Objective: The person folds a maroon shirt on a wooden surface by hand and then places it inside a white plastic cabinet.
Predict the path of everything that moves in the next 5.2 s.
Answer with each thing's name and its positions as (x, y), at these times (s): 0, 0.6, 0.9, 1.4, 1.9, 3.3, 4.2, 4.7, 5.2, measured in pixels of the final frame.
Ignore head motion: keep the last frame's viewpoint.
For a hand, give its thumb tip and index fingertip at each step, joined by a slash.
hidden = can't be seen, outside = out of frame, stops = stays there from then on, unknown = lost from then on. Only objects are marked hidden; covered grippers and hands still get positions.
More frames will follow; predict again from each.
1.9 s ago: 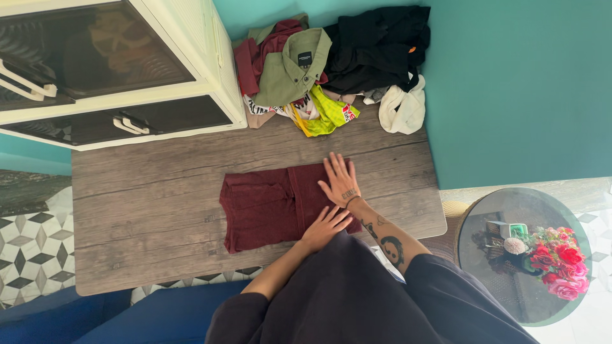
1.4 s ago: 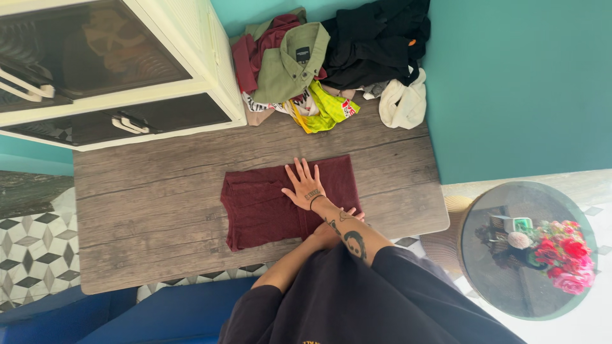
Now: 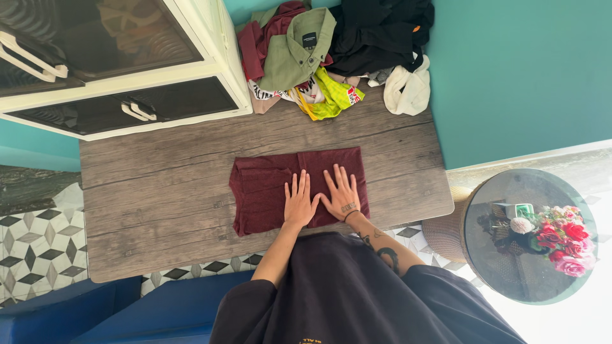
left hand: (320, 195)/(307, 175) (325, 207)/(318, 184) (326, 209)/(323, 186) (343, 168)/(347, 150) (353, 149)/(354, 144) (261, 224)/(250, 221) (258, 231)/(255, 226) (254, 229)/(254, 221) (260, 210)/(260, 205)
right hand: (321, 195)/(326, 171) (326, 205)/(335, 179) (340, 213)/(346, 188) (362, 207)/(372, 198) (363, 208)/(368, 205) (340, 200)/(347, 182) (263, 210)/(262, 208) (262, 212)/(258, 204) (271, 207)/(268, 203)

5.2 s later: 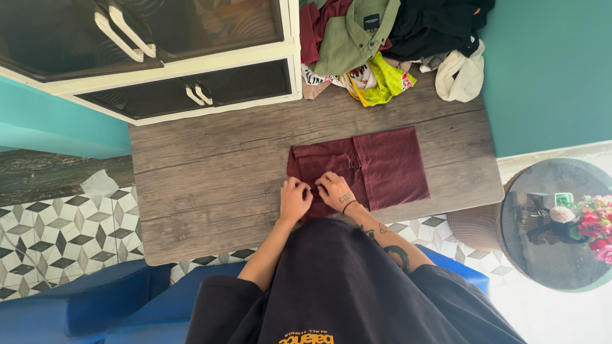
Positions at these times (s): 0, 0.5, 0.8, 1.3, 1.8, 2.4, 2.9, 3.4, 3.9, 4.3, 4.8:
maroon t-shirt: (358, 171) (359, 172) (359, 172) (360, 173) (360, 172) (357, 168) (357, 168) (357, 168) (353, 165) (355, 168) (416, 152)
left hand: (309, 192)/(308, 188) (302, 156)/(296, 157) (300, 161)/(291, 159) (316, 173)/(310, 164) (302, 173)/(296, 170) (319, 177)/(309, 158) (310, 166)/(304, 149) (362, 155)/(364, 141) (399, 134)/(401, 121) (401, 132)/(402, 129) (439, 107)/(440, 103)
right hand: (320, 190)/(318, 185) (325, 173)/(324, 163) (326, 175)/(325, 164) (324, 178)/(323, 162) (324, 185)/(323, 163) (333, 174)/(341, 151) (332, 184)/(341, 162) (409, 187)/(422, 183) (410, 189)/(413, 183) (412, 193)/(412, 194) (450, 182)/(457, 185)

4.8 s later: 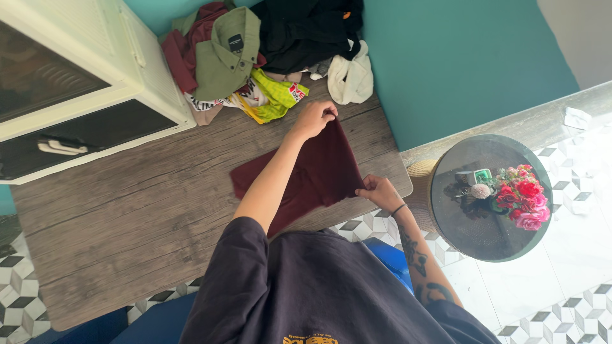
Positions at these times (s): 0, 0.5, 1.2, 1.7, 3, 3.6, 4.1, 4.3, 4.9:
maroon t-shirt: (304, 177) (286, 184) (285, 187) (281, 189) (271, 185) stops
left hand: (334, 118)/(334, 114) (256, 159)/(254, 155) (251, 167)/(245, 163) (242, 173)/(235, 168) (262, 218)/(249, 218) (250, 221)/(244, 220) (269, 176)/(262, 159) (271, 177)/(261, 155) (270, 178)/(259, 160)
right hand: (357, 191)/(365, 192) (288, 228)/(292, 220) (283, 218)/(284, 228) (287, 228)/(288, 235) (308, 186)/(319, 179) (315, 201)/(321, 203) (271, 175)/(268, 155) (274, 172)/(278, 148) (269, 184)/(272, 161)

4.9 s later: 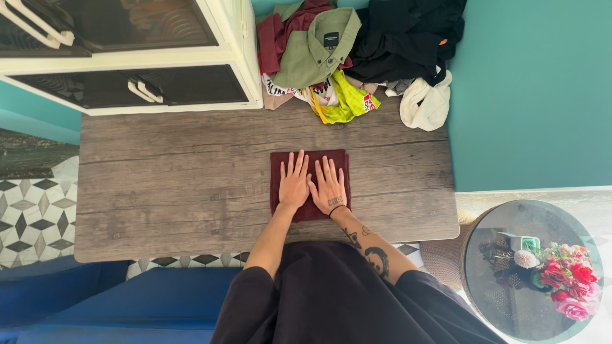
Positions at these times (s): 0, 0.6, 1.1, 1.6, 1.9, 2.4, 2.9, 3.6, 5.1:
maroon t-shirt: (310, 185) (310, 185) (310, 185) (310, 185) (310, 185) (310, 185) (310, 185) (310, 185) (325, 219)
left hand: (310, 175)/(305, 155) (296, 189)/(285, 171) (297, 205)/(283, 183) (302, 167)/(288, 147) (296, 174)/(282, 153) (291, 193)/(282, 172) (287, 204)/(279, 179) (301, 208)/(294, 183) (284, 220)/(282, 210)
right hand: (308, 181)/(317, 159) (328, 188)/(345, 167) (325, 197)/(340, 173) (318, 164)/(334, 141) (336, 170)/(353, 150) (319, 190)/(333, 171) (332, 198)/(347, 179) (319, 199)/(329, 177) (371, 215)/(364, 210)

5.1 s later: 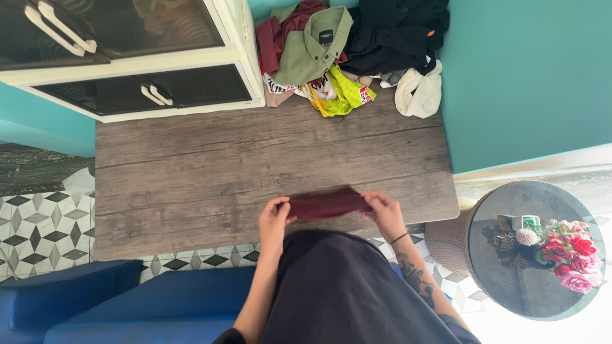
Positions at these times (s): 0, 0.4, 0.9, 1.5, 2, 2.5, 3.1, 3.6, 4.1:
maroon t-shirt: (327, 204) (314, 182) (314, 182) (314, 182) (315, 181) (316, 183) (314, 176) stops
left hand: (289, 206)/(286, 197) (283, 173)/(274, 167) (319, 196)/(316, 173) (298, 176)/(293, 156) (291, 153)/(286, 149) (289, 157)/(287, 152) (294, 176)/(290, 170) (293, 185)/(280, 165) (282, 154)/(277, 152)
right hand: (370, 198)/(363, 194) (361, 163)/(361, 158) (321, 193)/(322, 172) (338, 167)/(349, 146) (339, 150)/(337, 144) (341, 152)/(343, 148) (324, 180)/(330, 166) (329, 182)/(346, 162) (313, 190)/(323, 167)

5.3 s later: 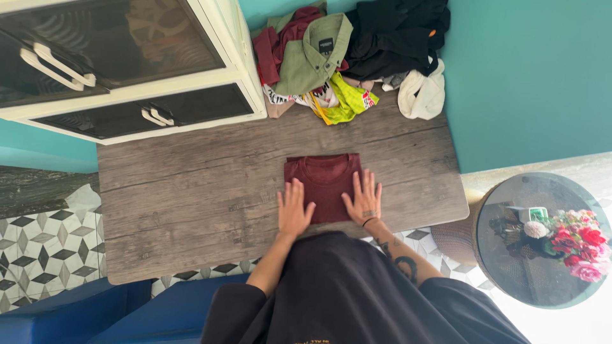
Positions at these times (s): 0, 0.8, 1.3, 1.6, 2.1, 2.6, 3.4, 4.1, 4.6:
maroon t-shirt: (323, 188) (316, 193) (306, 198) (302, 202) (310, 206) (269, 205) (216, 213) (209, 220) (209, 220)
left hand: (314, 207)/(302, 184) (289, 204)/(282, 202) (277, 212)/(271, 211) (266, 211)/(264, 214) (279, 205)/(266, 202) (241, 209)/(232, 206) (182, 222)/(175, 212) (189, 229)/(182, 216) (208, 230)/(193, 209)
right hand: (342, 197)/(355, 174) (348, 195)/(357, 189) (338, 200)/(346, 200) (334, 201)/(344, 196) (340, 201)/(347, 196) (299, 200)/(306, 194) (251, 205)/(260, 201) (220, 221)/(226, 202) (226, 221)/(237, 196)

